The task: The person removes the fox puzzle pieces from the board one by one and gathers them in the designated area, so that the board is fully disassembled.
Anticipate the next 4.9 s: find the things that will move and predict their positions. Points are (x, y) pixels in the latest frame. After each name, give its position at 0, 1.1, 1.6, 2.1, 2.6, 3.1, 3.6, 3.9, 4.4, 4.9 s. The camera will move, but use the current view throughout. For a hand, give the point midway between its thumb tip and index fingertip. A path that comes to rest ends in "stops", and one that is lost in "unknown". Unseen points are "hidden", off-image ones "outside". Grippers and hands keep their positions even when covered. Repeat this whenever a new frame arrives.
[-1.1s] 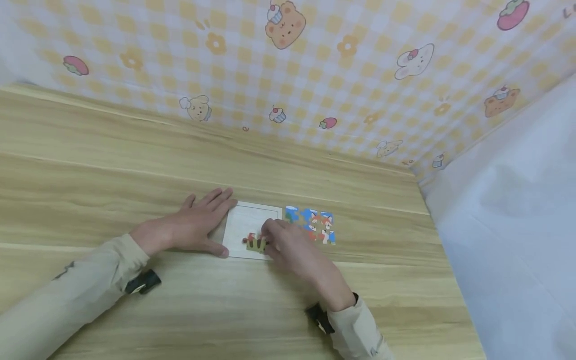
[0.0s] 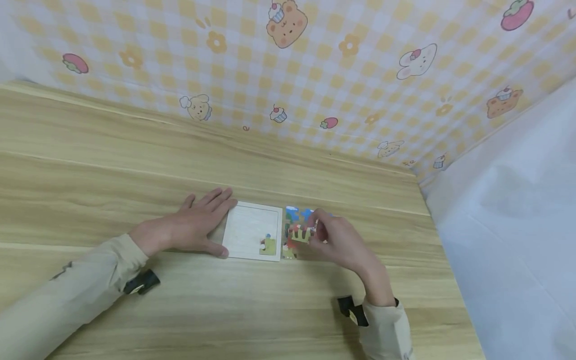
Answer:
puzzle piece with fox legs on green grass: (301, 234) (310, 250) (310, 252) (307, 251) (307, 251) (306, 251) hidden hidden hidden hidden
right hand: (309, 236) (317, 253) (315, 255) (314, 255) (315, 254) (315, 249) (279, 243) (266, 245) (264, 250) (265, 250)

